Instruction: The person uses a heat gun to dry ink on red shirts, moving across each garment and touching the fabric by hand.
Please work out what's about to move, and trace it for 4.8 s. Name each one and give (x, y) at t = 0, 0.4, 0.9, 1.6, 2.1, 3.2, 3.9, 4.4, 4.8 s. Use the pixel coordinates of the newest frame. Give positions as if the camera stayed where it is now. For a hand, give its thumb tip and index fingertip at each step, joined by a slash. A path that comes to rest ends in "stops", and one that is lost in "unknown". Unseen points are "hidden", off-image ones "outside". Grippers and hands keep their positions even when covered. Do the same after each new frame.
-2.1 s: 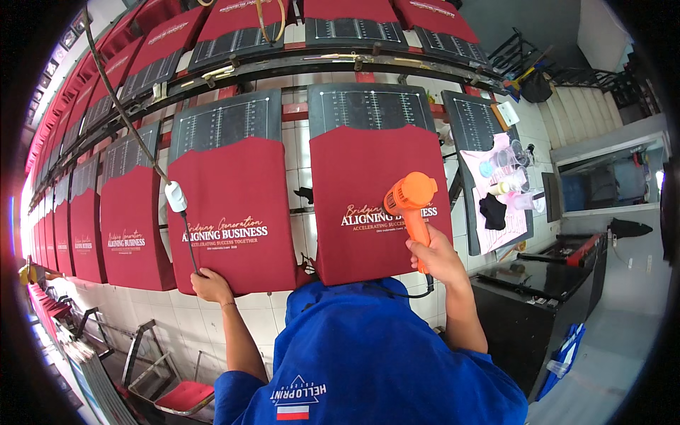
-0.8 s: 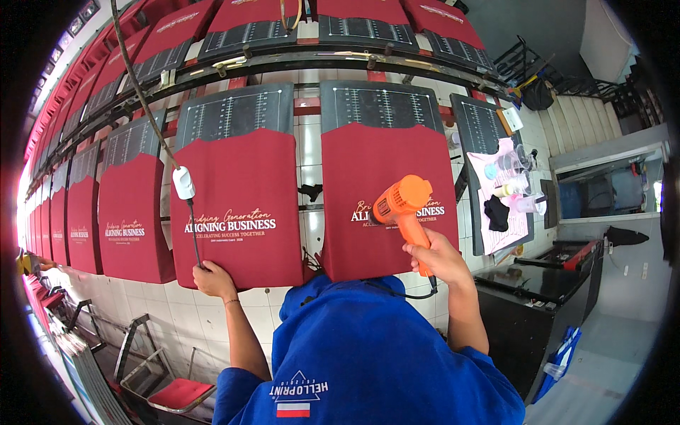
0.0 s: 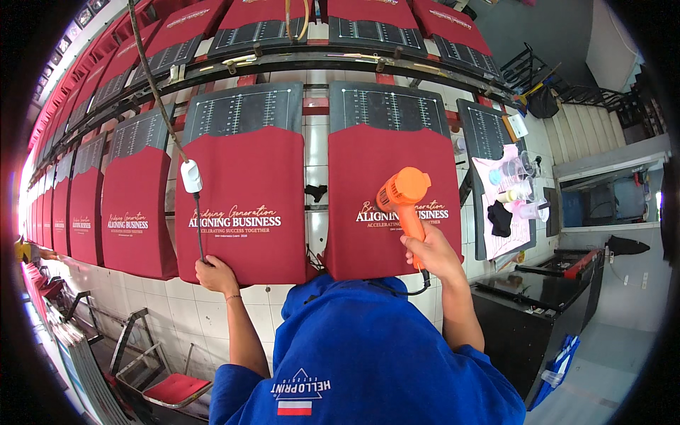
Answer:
orange heat gun: (405, 197) (396, 200) (387, 203) (393, 197) (416, 200) (397, 217) (412, 216) (427, 220) (437, 218)
left hand: (207, 256)/(206, 262) (207, 257)/(206, 262) (208, 256)/(207, 262) (207, 256)/(206, 262) (207, 255)/(206, 261) (205, 255)/(205, 262) (206, 255)/(203, 261) (208, 255)/(190, 255) (319, 247)/(299, 229)
right hand: (403, 238)/(402, 232) (396, 242)/(395, 236) (391, 245)/(389, 237) (392, 238)/(391, 233) (414, 239)/(413, 234) (403, 260)/(401, 252) (414, 257)/(412, 249) (429, 258)/(426, 248) (436, 257)/(434, 249)

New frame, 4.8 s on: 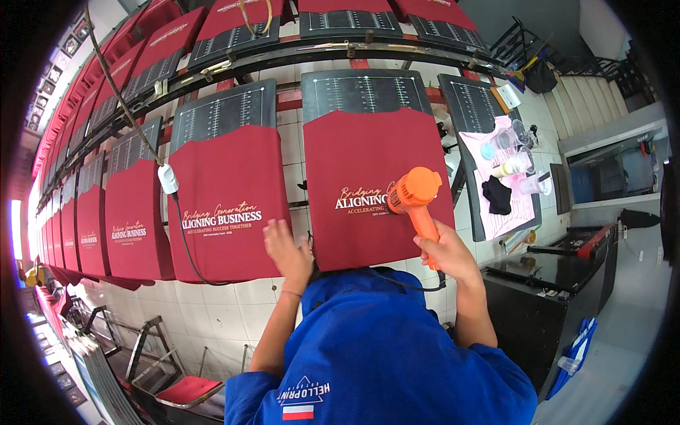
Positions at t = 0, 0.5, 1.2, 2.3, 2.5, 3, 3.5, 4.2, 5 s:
orange heat gun: (416, 198) (431, 196) (455, 200) (435, 203) (403, 205) (370, 205) (257, 207) (242, 203) (230, 205)
power cord with white socket: (168, 178) (168, 178) (168, 178) (168, 178) (168, 178) (168, 178) (85, 238) (103, 203) (105, 206)
left hand: (302, 239)/(280, 221) (363, 269)/(361, 235) (361, 213)/(350, 186) (362, 247)/(354, 219) (354, 251)/(347, 224) (186, 260)/(159, 255) (128, 276)/(120, 282) (128, 265)/(124, 271) (128, 266)/(125, 272)
right hand: (417, 240)/(416, 231) (426, 236)/(425, 228) (443, 234)/(443, 230) (428, 243)/(427, 236) (403, 246)/(400, 238) (369, 249)/(369, 240) (251, 256)/(258, 246) (235, 246)/(240, 246) (226, 248)/(233, 246)

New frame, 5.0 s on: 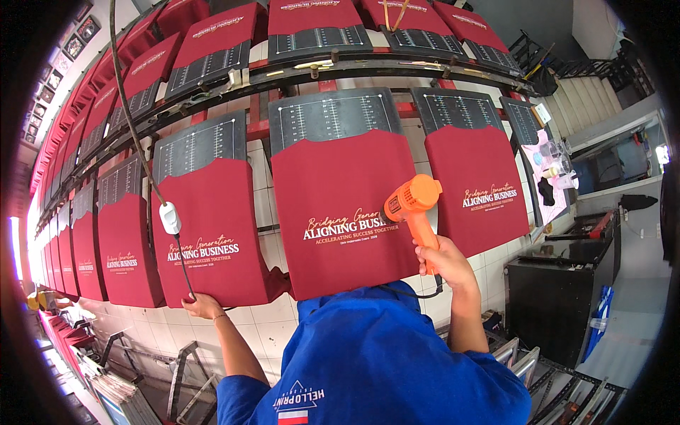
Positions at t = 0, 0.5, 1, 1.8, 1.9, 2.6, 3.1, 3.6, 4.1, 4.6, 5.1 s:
orange heat gun: (414, 205) (413, 199) (421, 203) (393, 208) (390, 209) (375, 210) (370, 205) (359, 212) (348, 212) (338, 218) (334, 212)
right hand: (417, 247)/(416, 245) (409, 243)/(408, 242) (410, 243)/(410, 244) (388, 253)/(388, 249) (388, 253)/(388, 249) (379, 253)/(379, 251) (378, 247)/(376, 244) (369, 256)/(368, 251) (358, 254)/(361, 256) (352, 259)/(355, 259) (348, 253)/(351, 253)

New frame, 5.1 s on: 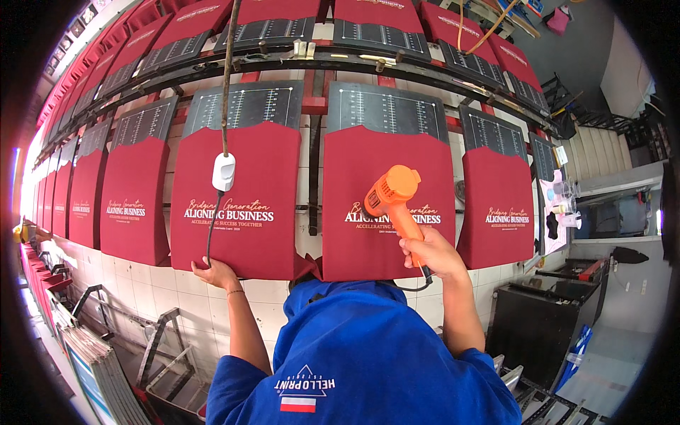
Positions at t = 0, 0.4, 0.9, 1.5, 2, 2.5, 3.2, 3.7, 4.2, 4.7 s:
orange heat gun: (394, 199) (391, 195) (378, 199) (371, 203) (380, 195) (382, 200) (383, 218) (396, 221) (411, 220) (424, 221)
power cord with white socket: (223, 172) (224, 171) (225, 172) (225, 173) (225, 170) (228, 169) (225, 169) (224, 168) (228, 167) (252, 152)
right hand: (400, 240)/(401, 241) (394, 241)/(395, 242) (385, 244)/(385, 243) (381, 247)/(382, 246) (384, 240)/(385, 240) (387, 246)/(387, 245) (389, 266)/(389, 264) (400, 266)/(400, 263) (412, 267)/(411, 264) (423, 264)/(425, 264)

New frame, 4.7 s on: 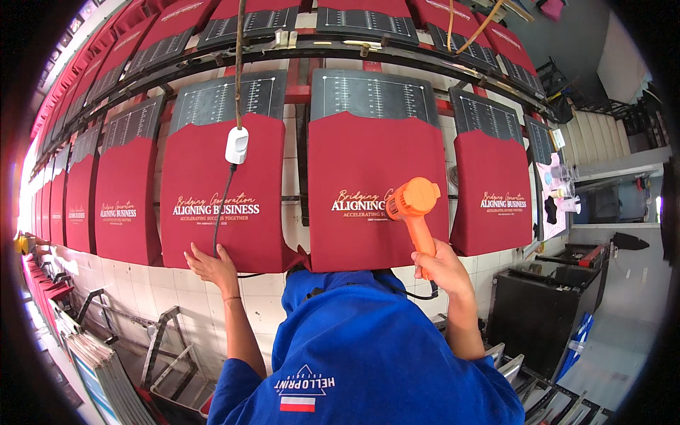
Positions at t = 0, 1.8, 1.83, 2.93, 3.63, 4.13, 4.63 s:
orange heat gun: (413, 207) (463, 216) (463, 217) (298, 201) (240, 192) stops
power cord with white socket: (237, 146) (241, 137) (241, 137) (96, 231) (88, 194) stops
left hand: (217, 247)/(191, 244) (359, 217)/(347, 192) (359, 222)/(348, 196) (129, 261)/(112, 254) (117, 252)/(118, 259) stops
right hand: (414, 253)/(416, 252) (452, 252)/(449, 254) (452, 252)/(448, 254) (304, 251)/(304, 252) (229, 234)/(236, 238) stops

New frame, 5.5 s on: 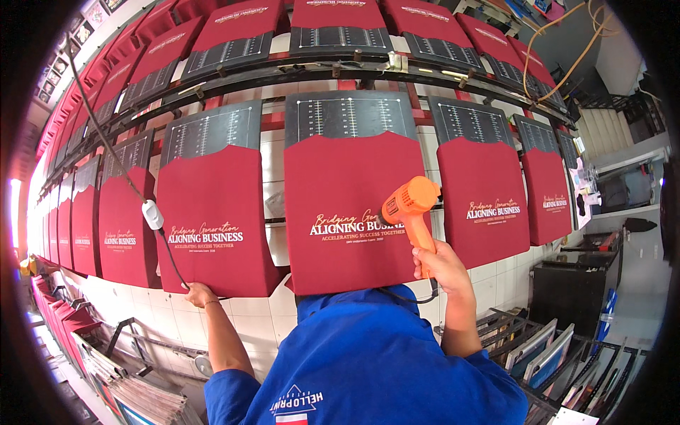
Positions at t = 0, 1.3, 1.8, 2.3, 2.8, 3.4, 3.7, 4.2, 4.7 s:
orange heat gun: (411, 208) (393, 197) (374, 212) (369, 205) (356, 206) (345, 204) (334, 206) (323, 212) (327, 203)
right hand: (415, 250)/(414, 251) (397, 242)/(398, 244) (386, 256)/(387, 256) (380, 252)/(381, 252) (369, 253)/(370, 253) (357, 249)/(359, 250) (349, 250)/(351, 250) (338, 257)/(340, 256) (341, 248)/(343, 248)

